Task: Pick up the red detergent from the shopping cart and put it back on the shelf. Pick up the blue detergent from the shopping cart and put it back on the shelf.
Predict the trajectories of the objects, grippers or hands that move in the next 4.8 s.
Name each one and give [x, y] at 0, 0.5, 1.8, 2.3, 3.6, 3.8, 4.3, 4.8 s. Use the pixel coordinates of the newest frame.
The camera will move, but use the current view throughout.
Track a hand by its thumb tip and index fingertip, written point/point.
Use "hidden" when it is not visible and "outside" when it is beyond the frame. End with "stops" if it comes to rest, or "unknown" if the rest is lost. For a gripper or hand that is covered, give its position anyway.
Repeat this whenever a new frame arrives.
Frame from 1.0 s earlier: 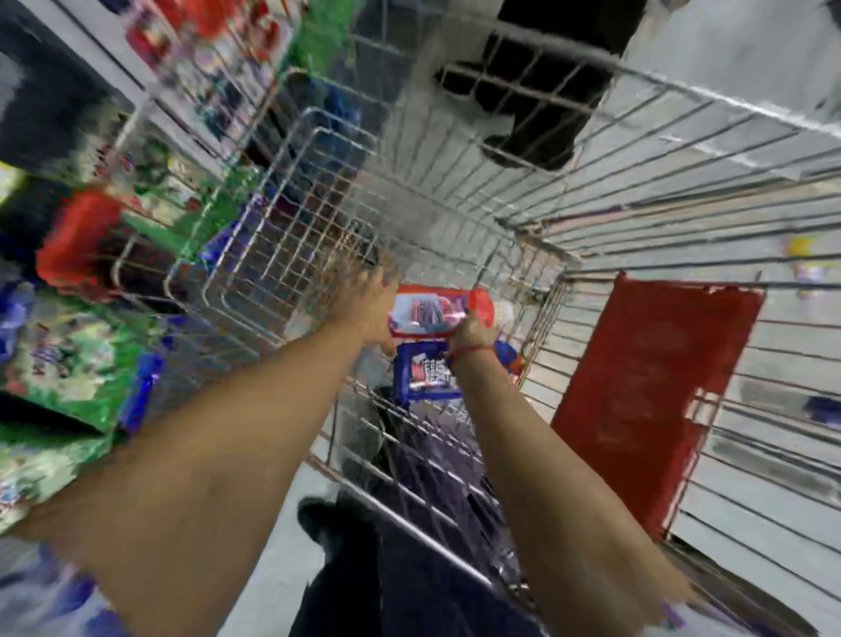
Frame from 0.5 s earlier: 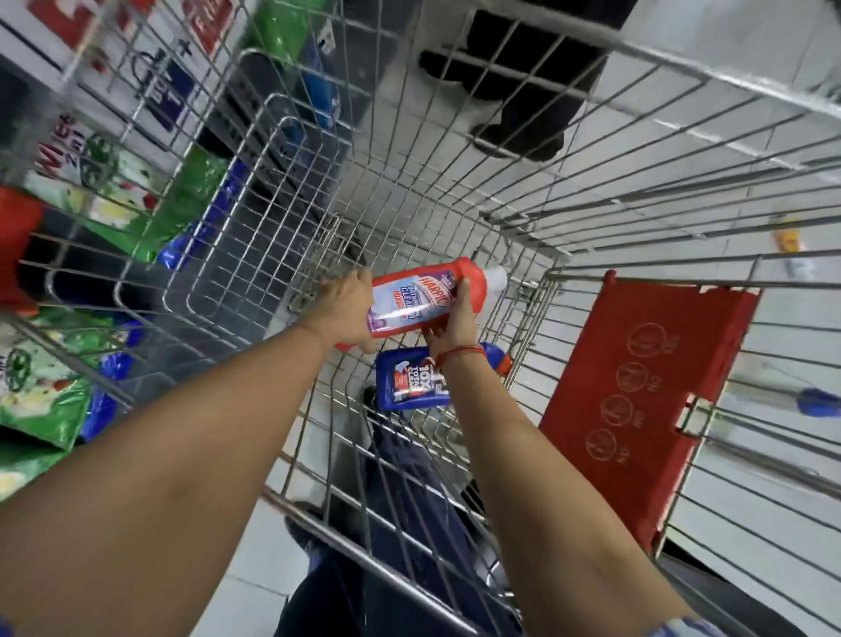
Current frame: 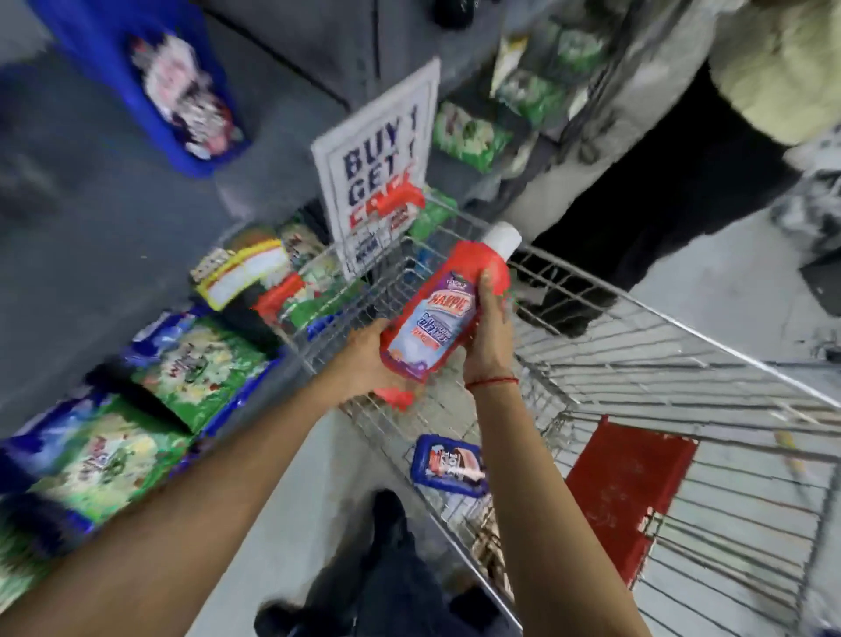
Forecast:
red Harpic bottle with white cap: [444, 311] outside hidden hidden hidden hidden hidden hidden
blue Harpic bottle with orange cap: [453, 466] [453, 466] [453, 466] [453, 466] [453, 461] [447, 423] [403, 279] [12, 169]
left hand: [420, 392]/[403, 341] [57, 495]/[16, 437] outside outside [431, 486]/[428, 435] [431, 457]/[420, 418] [406, 359]/[392, 325] [137, 291]/[93, 262]
right hand: [476, 276]/[464, 275] outside unknown

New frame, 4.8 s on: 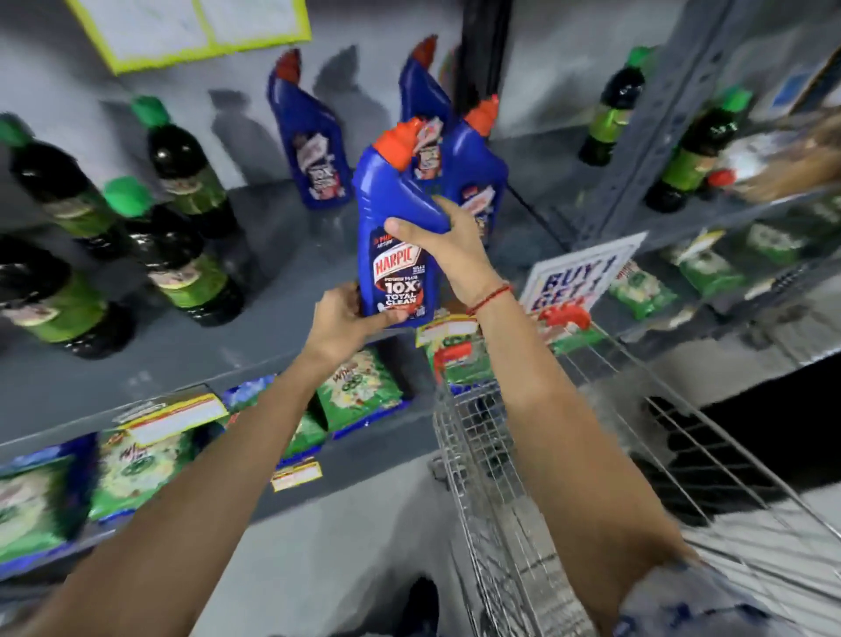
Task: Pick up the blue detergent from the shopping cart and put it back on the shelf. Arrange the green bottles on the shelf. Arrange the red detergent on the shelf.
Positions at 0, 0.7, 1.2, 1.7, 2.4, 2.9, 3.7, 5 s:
blue Harpic bottle with orange cap: [398, 236] [343, 216] [349, 223] [345, 220] [351, 219] [364, 233] stops
blue Harpic bottle with orange cap: [473, 177] [473, 177] [476, 193] [478, 192] [478, 196] [470, 221] [470, 221] hidden
left hand: [405, 318]/[391, 293] [366, 279]/[342, 257] [363, 293]/[342, 265] [355, 290]/[340, 266] [353, 293]/[329, 259] [117, 356]/[42, 350] [0, 390]/outside outside
right hand: [386, 231]/[398, 219] [336, 224]/[344, 193] [434, 244]/[490, 228] [432, 241]/[493, 213] [431, 249]/[499, 227] [205, 334]/[258, 285] [175, 328]/[210, 305] outside

